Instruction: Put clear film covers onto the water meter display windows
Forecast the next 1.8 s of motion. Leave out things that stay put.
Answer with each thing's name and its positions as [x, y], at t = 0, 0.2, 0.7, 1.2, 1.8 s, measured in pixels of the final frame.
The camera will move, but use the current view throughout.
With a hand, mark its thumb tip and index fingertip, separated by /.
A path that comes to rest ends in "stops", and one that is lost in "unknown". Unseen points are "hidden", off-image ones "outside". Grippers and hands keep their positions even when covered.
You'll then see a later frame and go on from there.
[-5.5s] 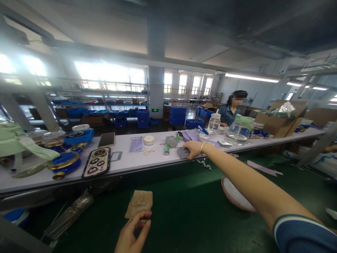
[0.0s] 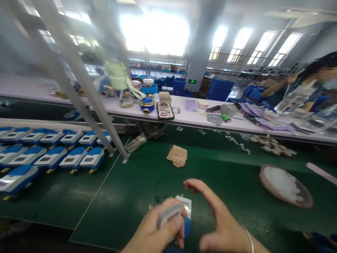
stack of white-bordered film covers: [171, 215] [171, 234] [174, 240] [161, 236] [154, 236]
left hand: [176, 214]/[180, 218] [180, 218]/[180, 212] [186, 237]/[188, 234] [174, 235]/[174, 224] [168, 235]/[174, 223]
right hand: [194, 223]/[189, 181] outside/[166, 206] [177, 247]/[177, 214] [180, 232]/[170, 223] [174, 235]/[162, 223]

